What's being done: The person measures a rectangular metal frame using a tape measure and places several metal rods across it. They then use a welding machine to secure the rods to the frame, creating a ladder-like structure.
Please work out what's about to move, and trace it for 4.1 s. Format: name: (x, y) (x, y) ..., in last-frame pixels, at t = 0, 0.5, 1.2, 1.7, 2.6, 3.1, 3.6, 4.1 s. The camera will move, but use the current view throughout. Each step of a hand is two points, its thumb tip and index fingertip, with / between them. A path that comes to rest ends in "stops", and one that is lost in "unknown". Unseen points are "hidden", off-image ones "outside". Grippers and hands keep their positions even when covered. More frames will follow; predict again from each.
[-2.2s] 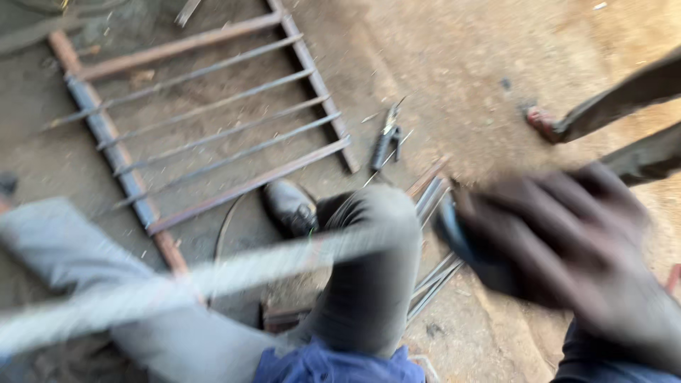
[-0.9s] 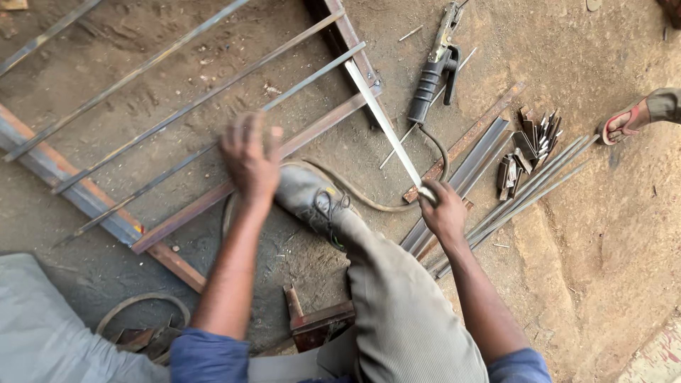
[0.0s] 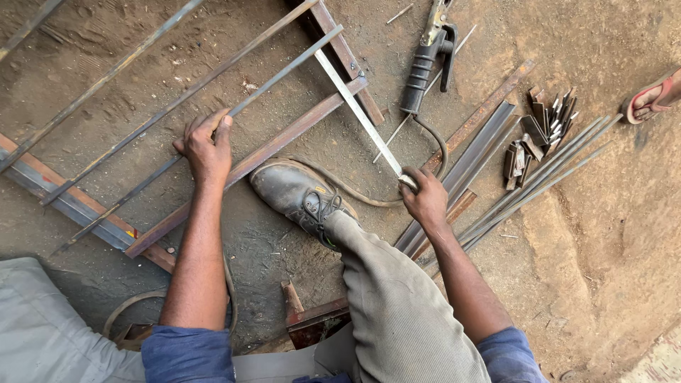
tape measure: (409, 182) (410, 184) (410, 184) (409, 182) (408, 176) stops
thin metal rod: (181, 101) (181, 101) (181, 101) (181, 101) (199, 112) stops
left hand: (230, 120)/(227, 112) (233, 124)/(228, 117) (232, 124)/(228, 117) (229, 122)/(225, 115) (198, 115)/(195, 105) (197, 111)/(196, 103) (199, 110)/(196, 101) (189, 107)/(182, 91)
right hand: (402, 187)/(404, 172) (402, 189)/(406, 174) (403, 189)/(407, 174) (402, 186)/(406, 172) (405, 180)/(405, 165) (403, 173)/(404, 159) stops

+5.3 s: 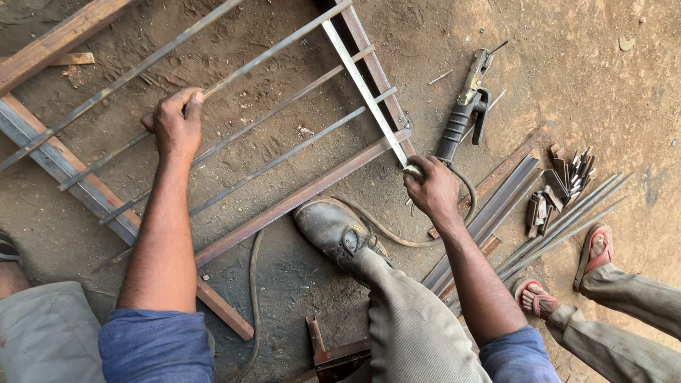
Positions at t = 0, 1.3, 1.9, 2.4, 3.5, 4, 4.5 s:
tape measure: (413, 171) (417, 171) (412, 137) (413, 135) (404, 90) (392, 144) (394, 176)
thin metal rod: (205, 95) (200, 94) (225, 105) stops
thin metal rod: (119, 82) (119, 82) (150, 64) (151, 66) (164, 58) (176, 77) (176, 77)
left hand: (199, 98)/(200, 93) (197, 94)/(189, 79) (172, 62)/(172, 58) (175, 61)/(174, 59) (173, 86)/(158, 69) (168, 223)/(150, 215) (199, 277)/(191, 267)
right hand: (410, 178)/(411, 162) (411, 175)/(412, 157) (408, 143)/(409, 126) (408, 140)/(409, 125) (399, 97)/(400, 84) (391, 153)/(390, 139) (388, 184)/(388, 166)

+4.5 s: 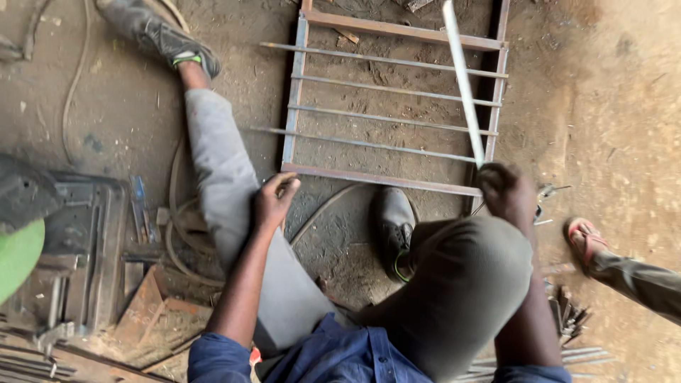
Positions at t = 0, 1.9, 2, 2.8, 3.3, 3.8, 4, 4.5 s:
tape measure: (488, 178) hidden hidden (263, 154) (277, 168) (281, 168) (280, 168) (274, 192)
thin metal rod: (383, 60) (383, 60) (383, 60) (360, 84) (355, 105) (358, 103) (355, 98) (367, 84)

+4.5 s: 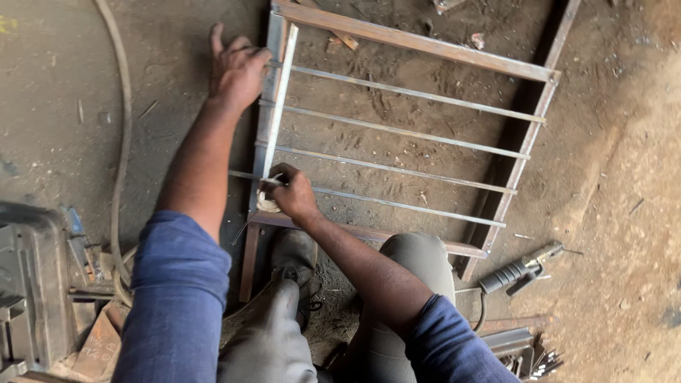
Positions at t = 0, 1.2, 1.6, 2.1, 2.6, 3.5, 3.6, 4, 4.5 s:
tape measure: (268, 197) (277, 187) (263, 196) (251, 211) (251, 206) (242, 230) stops
thin metal rod: (386, 168) (386, 168) (386, 168) (386, 168) (386, 168) (372, 150) stops
thin metal rod: (395, 130) (395, 130) (395, 130) (367, 121) (364, 119) (360, 111) stops
thin metal rod: (402, 91) (390, 89) (374, 82) (426, 82) stops
left hand: (265, 66)/(268, 60) (252, 67)/(262, 60) (238, 51)/(242, 31) (247, 96)/(250, 81) (241, 91)/(243, 80) (241, 111)/(249, 91) (246, 121)/(251, 101) (239, 115)/(244, 104) (235, 114)/(241, 104)
right hand: (262, 187)/(268, 180) (270, 173)/(273, 170) (258, 186)/(263, 177) (243, 202)/(256, 188) (242, 198)/(255, 188) (233, 223)/(250, 200) (234, 220)/(252, 203) stops

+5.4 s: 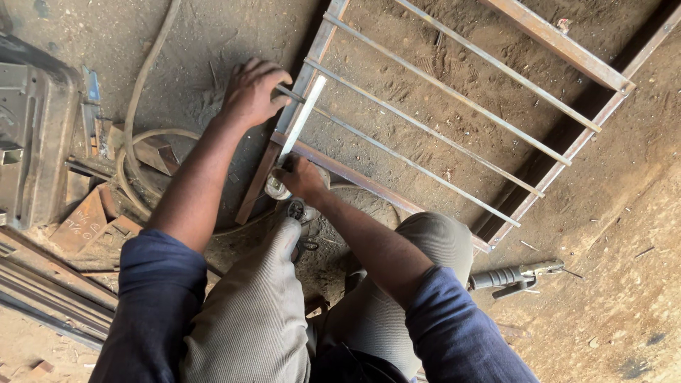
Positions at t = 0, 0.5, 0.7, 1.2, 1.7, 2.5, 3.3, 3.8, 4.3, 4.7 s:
tape measure: (279, 184) (286, 180) (286, 179) (284, 177) (271, 213) (272, 204) (274, 205) (284, 183) stops
left hand: (290, 99)/(285, 83) (291, 96)/(292, 89) (287, 97)/(292, 88) (286, 98)/(291, 87) (289, 96)/(292, 88) (289, 99)/(291, 92) (289, 95)/(292, 91) (304, 78)/(311, 53) (306, 69)/(310, 61) (302, 72)/(308, 62)
right hand: (274, 172)/(280, 165) (281, 169)/(288, 164) (282, 168)/(289, 162) (280, 167)/(288, 161) (262, 201)/(275, 189) (266, 195)/(279, 184) (268, 198)/(275, 185) (279, 170)/(285, 167) stops

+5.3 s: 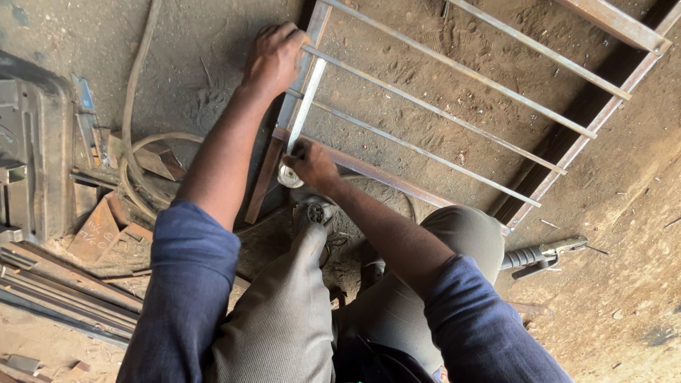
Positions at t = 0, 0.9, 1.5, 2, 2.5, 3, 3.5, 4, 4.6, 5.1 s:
tape measure: (291, 172) (281, 185) (285, 181) (285, 179) (295, 162) (296, 157) (317, 133) (304, 126) (575, 220) (576, 213)
thin metal rod: (434, 110) (439, 87) stops
thin metal rod: (459, 67) (449, 66) (451, 69) (449, 92) stops
thin metal rod: (539, 48) (539, 48) (539, 48) (539, 48) (473, 31) (472, 36) (469, 44) (460, 40) stops
left hand: (302, 51)/(304, 42) (305, 13)/outside (304, 7)/outside (294, 7)/outside outside outside outside (302, 0)/outside (301, 114)/(289, 95) (363, 147)/(349, 124)
right hand: (283, 158)/(288, 155) (275, 178)/(281, 168) (277, 173)/(284, 160) (281, 171)/(284, 161) (289, 150)/(294, 145) (293, 145)/(294, 145) (312, 119)/(313, 116) (302, 111)/(300, 104) (576, 221)/(566, 217) (577, 217)/(570, 218)

